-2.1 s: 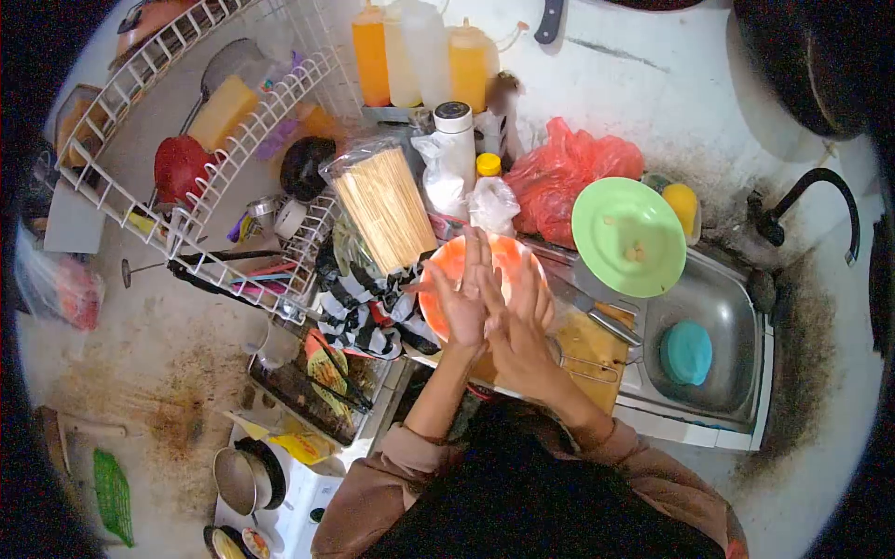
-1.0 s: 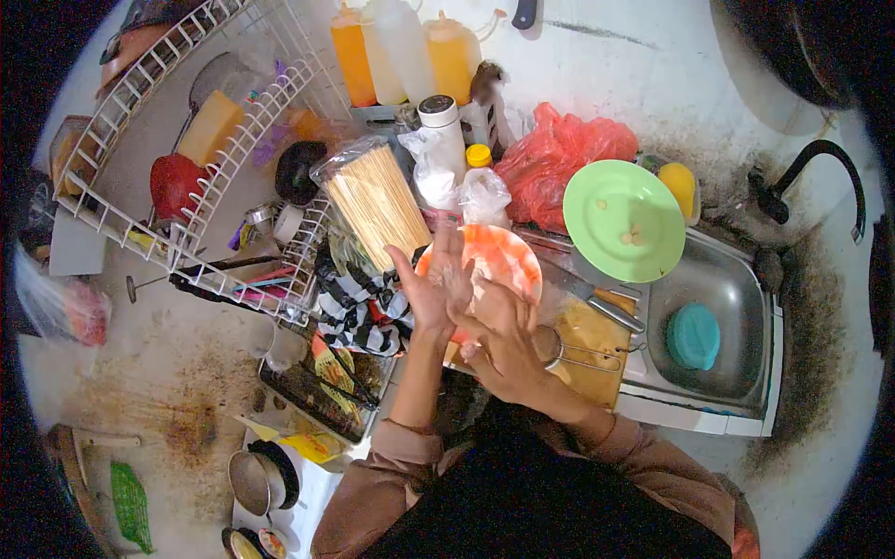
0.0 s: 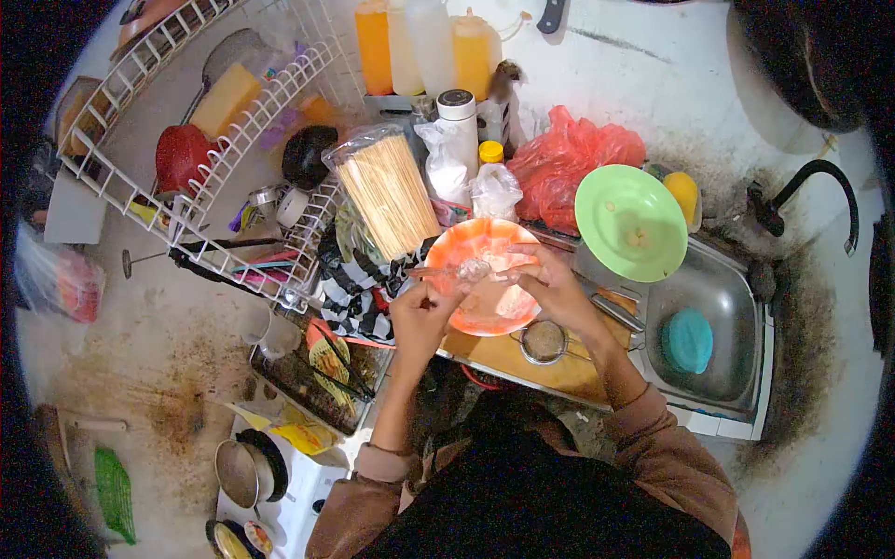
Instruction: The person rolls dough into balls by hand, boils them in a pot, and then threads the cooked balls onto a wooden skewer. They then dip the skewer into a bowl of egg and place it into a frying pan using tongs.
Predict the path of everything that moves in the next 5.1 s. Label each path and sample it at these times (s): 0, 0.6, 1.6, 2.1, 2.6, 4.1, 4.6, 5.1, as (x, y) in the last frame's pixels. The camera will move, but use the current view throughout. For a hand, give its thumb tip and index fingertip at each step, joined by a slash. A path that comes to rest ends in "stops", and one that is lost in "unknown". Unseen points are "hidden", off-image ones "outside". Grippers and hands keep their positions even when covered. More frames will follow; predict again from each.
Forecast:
black-handled metal tongs: (343, 375) (343, 375) (343, 375) (343, 375) (336, 371) (285, 551) outside outside
left hand: (449, 284)/(449, 295) (470, 340)/(455, 317) (474, 341)/(458, 316) (376, 399)/(369, 396) (355, 486)/(357, 494) outside outside outside
right hand: (513, 282)/(510, 252) (500, 284)/(482, 265) (515, 300)/(501, 284) (414, 391)/(405, 377) (337, 399)/(350, 364) (293, 555)/(311, 552) outside outside

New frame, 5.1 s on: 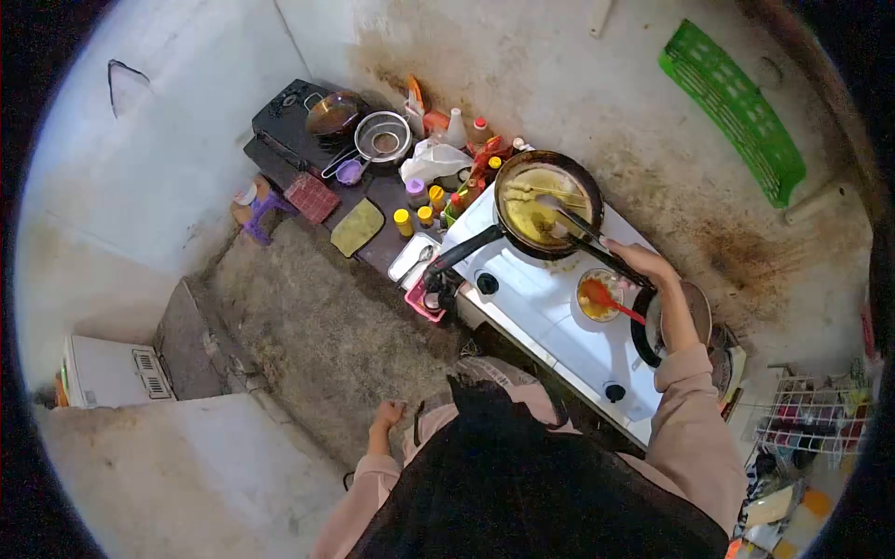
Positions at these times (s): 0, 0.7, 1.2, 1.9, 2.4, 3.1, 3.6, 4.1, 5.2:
black-handled metal tongs: (587, 235) (581, 233) (569, 222) (573, 237) (570, 218) (561, 205) (581, 195) (569, 195) (578, 195)
left hand: (405, 403)/(401, 410) (407, 371)/(401, 379) (405, 368)/(403, 378) (412, 367)/(406, 376) (413, 370)/(409, 379) stops
right hand: (606, 237)/(616, 271) (599, 225)/(609, 263) (585, 215)/(590, 251) (591, 226)/(594, 263) (585, 214)/(590, 249) (589, 224)/(596, 201) (613, 220)/(619, 190) (592, 205)/(599, 193) (604, 205)/(613, 192)

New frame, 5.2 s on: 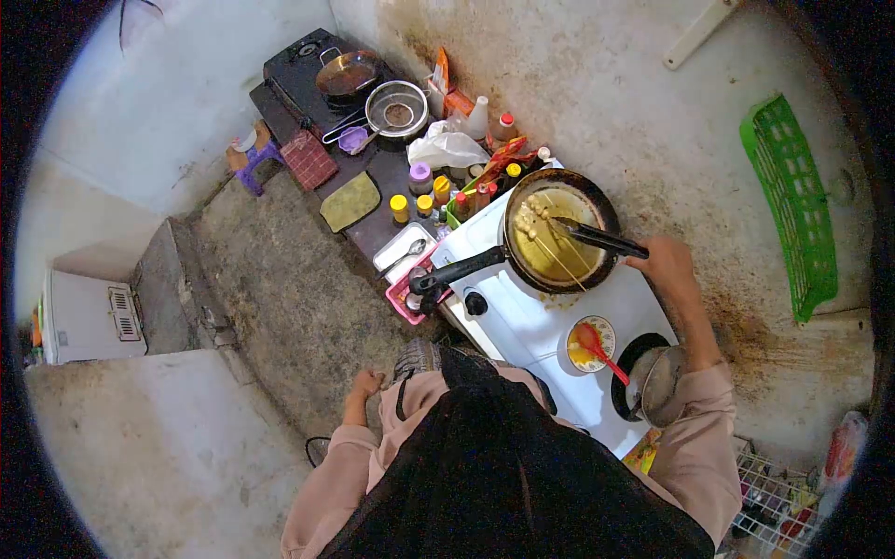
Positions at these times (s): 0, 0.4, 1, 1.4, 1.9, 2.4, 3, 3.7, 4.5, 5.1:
black-handled metal tongs: (598, 238) (611, 221) (592, 230) (614, 228) (597, 231) (600, 241) (598, 230) (611, 227) (619, 243) (623, 223)
wooden skewer with dough balls: (555, 226) (556, 225) (559, 231) (558, 232) (558, 232) (558, 232) (554, 227) (570, 199) (567, 209) (566, 210)
right hand: (626, 264)/(639, 249) (638, 253)/(654, 236) (623, 258)/(633, 238) (642, 262)/(657, 240) (630, 264)/(638, 235) (635, 272)/(639, 237) (631, 260)/(637, 246) (635, 265)/(644, 235) (656, 284)/(660, 248) (659, 252)/(659, 223)

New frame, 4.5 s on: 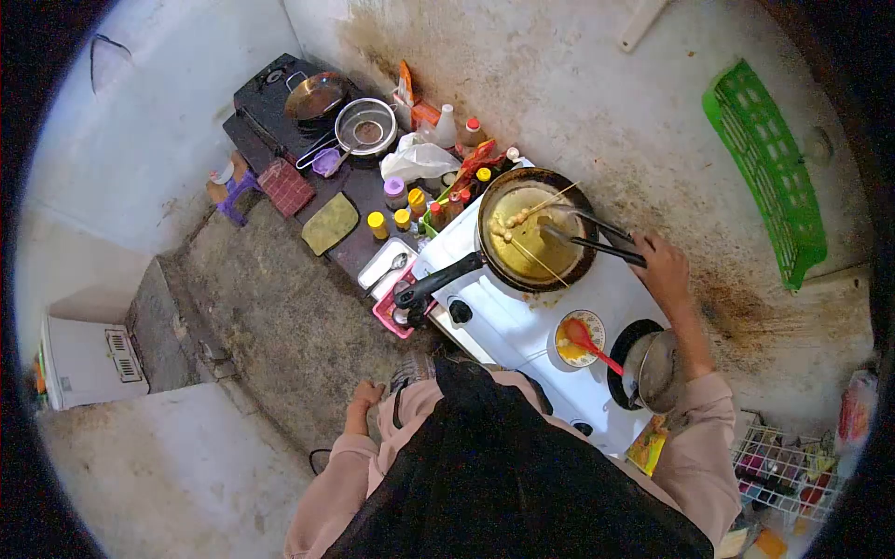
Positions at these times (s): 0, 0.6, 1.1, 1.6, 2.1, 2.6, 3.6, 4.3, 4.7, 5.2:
black-handled metal tongs: (594, 235) (595, 214) (590, 243) (569, 234) (565, 253) (568, 262) (564, 222) (558, 240) (562, 242) (562, 247)
wooden skewer with dough balls: (537, 207) (536, 208) (534, 220) (527, 225) (527, 236) (528, 238) (524, 212) (523, 233) (516, 227) (523, 223)
right hand: (637, 271)/(636, 234) (636, 238)/(632, 209) (627, 275)/(629, 240) (597, 267)/(604, 236) (597, 287)/(603, 254) (601, 294)/(607, 261) (593, 256)/(603, 226) (585, 273)/(596, 255) (593, 275)/(597, 258) (598, 287)/(604, 255)

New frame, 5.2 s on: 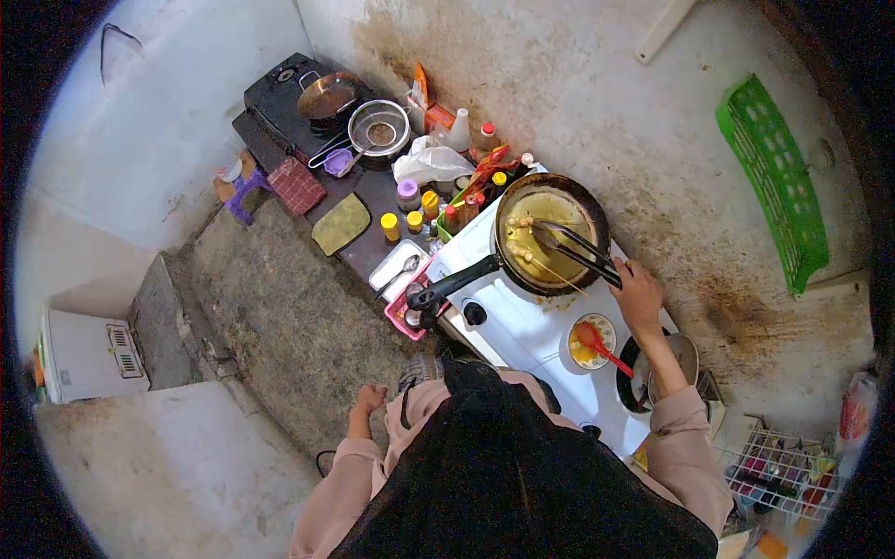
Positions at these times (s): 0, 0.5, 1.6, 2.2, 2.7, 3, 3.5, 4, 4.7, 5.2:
black-handled metal tongs: (578, 252) (588, 256) (606, 252) (606, 284) (588, 334) (604, 460) (628, 543) (681, 482) (677, 464) hidden
left hand: (385, 389)/(379, 397) (387, 388)/(383, 395) (388, 387)/(381, 397) (370, 378)/(363, 378) (343, 373)/(339, 372) (350, 394)/(347, 381) (437, 418)/(432, 406) (476, 459)/(472, 455) (506, 471)/(497, 465) (499, 474)/(489, 467)
right hand: (612, 291)/(618, 259) (615, 295)/(627, 267) (631, 291)/(643, 260) (614, 323)/(636, 301) (582, 367)/(624, 359) (560, 498)/(579, 491) (607, 551)/(603, 545) (661, 498)/(670, 501) (657, 469)/(672, 474) (655, 461)/(663, 463)

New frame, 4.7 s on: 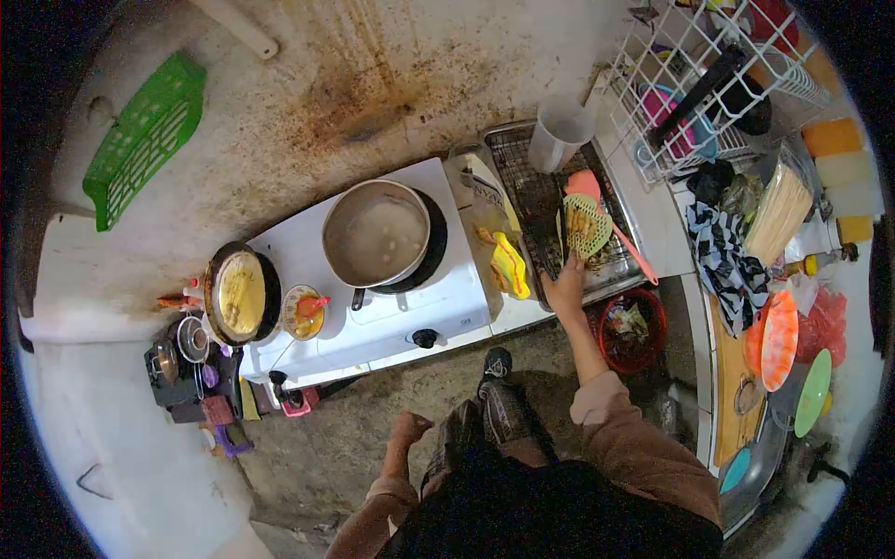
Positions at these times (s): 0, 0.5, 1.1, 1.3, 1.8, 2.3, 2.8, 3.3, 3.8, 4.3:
red plastic spoon: (312, 305) (312, 305) (312, 305) (312, 305) (301, 311) (289, 309) (301, 309) (297, 314) (311, 316) (311, 316)
left hand: (433, 424)/(428, 425) (425, 435)/(416, 436) (383, 427)/(380, 433) (344, 427)/(350, 434) (266, 383)/(281, 384) (269, 356)/(285, 360) (266, 358)/(282, 362) (265, 356)/(283, 361) (269, 352)/(288, 362) (280, 358)/(297, 361)
right hand: (544, 272)/(575, 249) (545, 262)/(561, 248) (451, 394)/(452, 386) (378, 404)/(380, 397) (297, 313)/(309, 305) (287, 311)/(293, 304) (307, 307)/(316, 304) (301, 323)/(307, 311) (328, 344)/(337, 330) (336, 366)/(344, 353)

